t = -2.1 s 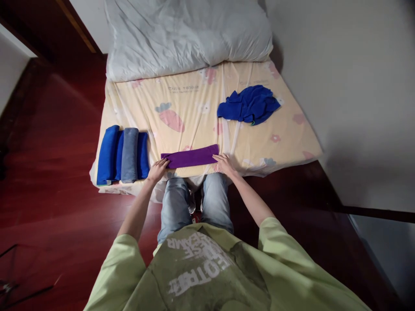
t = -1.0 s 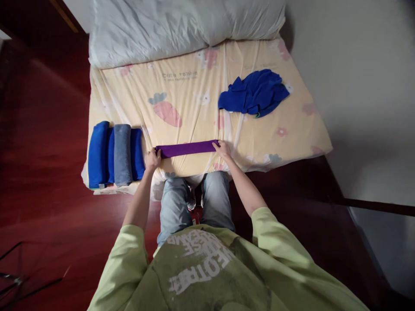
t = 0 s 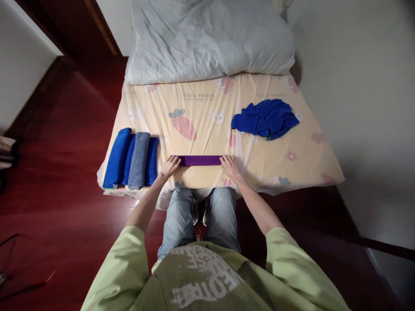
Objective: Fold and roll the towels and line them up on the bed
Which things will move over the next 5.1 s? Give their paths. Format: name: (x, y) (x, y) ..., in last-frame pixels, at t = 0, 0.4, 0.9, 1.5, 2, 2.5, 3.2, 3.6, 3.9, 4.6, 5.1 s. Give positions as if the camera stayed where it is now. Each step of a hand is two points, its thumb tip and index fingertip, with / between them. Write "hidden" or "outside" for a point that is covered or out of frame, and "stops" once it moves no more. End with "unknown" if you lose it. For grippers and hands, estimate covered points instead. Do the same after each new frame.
purple towel: (200, 161) (188, 162) (162, 165) stops
blue towel: (263, 119) (263, 119) (263, 119) (263, 119) (263, 119) (263, 119) (263, 119) (263, 119) (258, 127) (239, 152) (219, 180)
left hand: (177, 164)/(181, 162) (171, 187)/(177, 181) (162, 198)/(167, 190) (163, 193)/(168, 185) (178, 230)/(183, 224) (203, 203)/(205, 201) (203, 170)/(201, 172) (202, 171)/(202, 171) (202, 172)/(202, 171) (201, 172)/(202, 169) (175, 251)/(176, 238)
right hand: (223, 163)/(218, 160) (208, 144)/(202, 144) (163, 142)/(161, 144) (161, 142)/(157, 143) (207, 188)/(202, 192) (219, 205)/(219, 216) (224, 197)/(222, 202) (241, 136)/(239, 136) unknown

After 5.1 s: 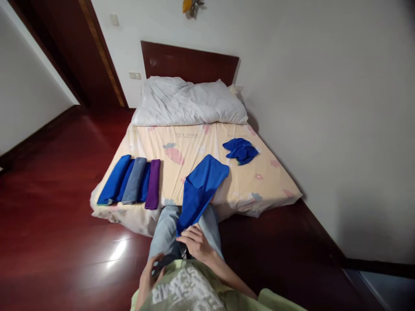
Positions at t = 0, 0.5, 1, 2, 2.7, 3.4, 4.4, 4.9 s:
blue towel: (201, 187) (194, 204) (192, 206) (179, 217) (218, 185) (222, 191) (214, 149) (207, 178)
left hand: (162, 265)/(165, 250) (178, 249)/(186, 245) (162, 271)/(167, 270) (96, 223)/(105, 218) (135, 147)/(133, 142) (137, 155)/(132, 153) (155, 156)/(155, 155) (163, 197)/(164, 198)
right hand: (185, 238)/(174, 240) (180, 254)/(179, 249) (197, 233)/(191, 226) (260, 191)/(255, 186) (319, 186)/(322, 185) (325, 192)/(328, 192) (273, 161)/(270, 159) (256, 195)/(252, 193)

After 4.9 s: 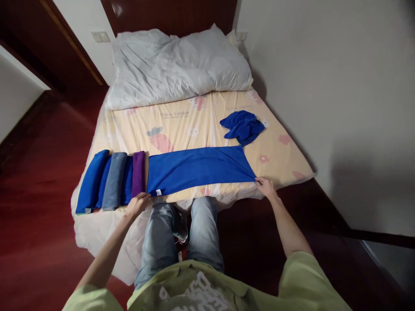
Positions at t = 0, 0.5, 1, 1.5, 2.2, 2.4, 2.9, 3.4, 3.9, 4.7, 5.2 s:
left hand: (148, 198)/(152, 198) (148, 199)/(151, 203) (155, 162)/(157, 161) (155, 160)/(156, 159) (171, 161)/(167, 155) (172, 160)/(166, 153) (170, 183)/(167, 172) (170, 189)/(167, 177) (170, 236)/(173, 224) (166, 243)/(171, 238) (178, 209)/(183, 209)
right hand: (258, 182)/(254, 180) (260, 182)/(258, 181) (244, 155)/(243, 153) (238, 147)/(237, 147) (225, 153)/(226, 148) (224, 152)/(226, 146) (243, 168)/(245, 161) (247, 170)/(253, 165) (203, 216)/(202, 206) (206, 194)/(205, 195) (206, 191)/(206, 191)

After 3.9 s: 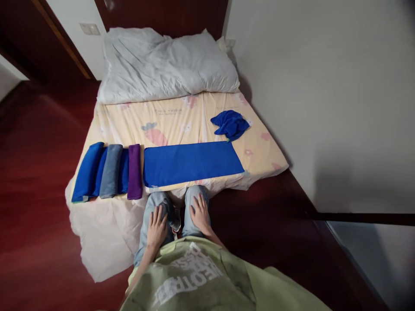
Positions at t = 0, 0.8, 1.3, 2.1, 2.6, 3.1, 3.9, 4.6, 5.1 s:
blue towel: (192, 162) (192, 162) (193, 162) (194, 165) (193, 166) (194, 165) (193, 159) (173, 147) (172, 148)
left hand: (166, 219)/(168, 209) (163, 226)/(167, 222) (173, 195)/(178, 195) (194, 146)/(194, 144) (192, 143)/(192, 143) (192, 144)/(192, 144) (184, 120)/(183, 121) (97, 110)/(97, 103) (86, 137)/(88, 128)
right hand: (196, 201)/(195, 192) (199, 181)/(198, 182) stops

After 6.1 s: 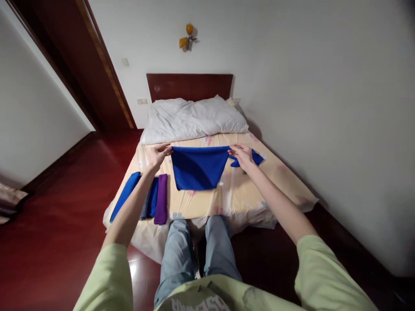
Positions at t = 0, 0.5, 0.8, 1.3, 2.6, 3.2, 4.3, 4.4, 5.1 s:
blue towel: (198, 167) (198, 179) (198, 186) (199, 188) (199, 187) (199, 188) (199, 179) stops
left hand: (174, 147)/(171, 145) (178, 196)/(177, 193) (180, 204)/(179, 206) (178, 207)/(179, 209) (182, 170)/(182, 171) (183, 172)/(182, 173) (196, 172)/(192, 167) (193, 170)/(189, 165) (194, 186)/(191, 179)
right hand: (228, 146)/(233, 147) (218, 189)/(221, 190) (216, 200)/(220, 203) (218, 204)/(221, 206) (211, 169)/(211, 173) (209, 171)/(209, 170) (201, 171)/(201, 167) (204, 169)/(205, 165) (207, 184)/(208, 177)

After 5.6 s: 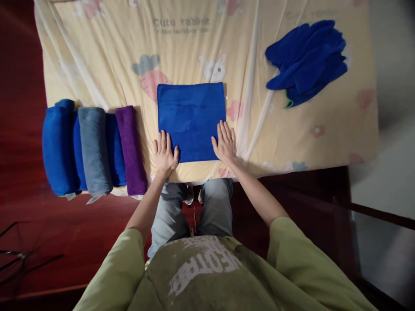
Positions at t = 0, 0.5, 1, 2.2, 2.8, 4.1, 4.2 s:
left hand: (177, 147)/(169, 132) (196, 157)/(192, 140) (178, 165)/(180, 153) (163, 160)/(168, 152) (162, 157)/(163, 155) stops
right hand: (214, 137)/(217, 122) (198, 153)/(199, 137) (212, 158)/(211, 144) (229, 157)/(222, 147) (233, 152)/(229, 147) (231, 148)/(228, 143) (230, 149)/(227, 143)

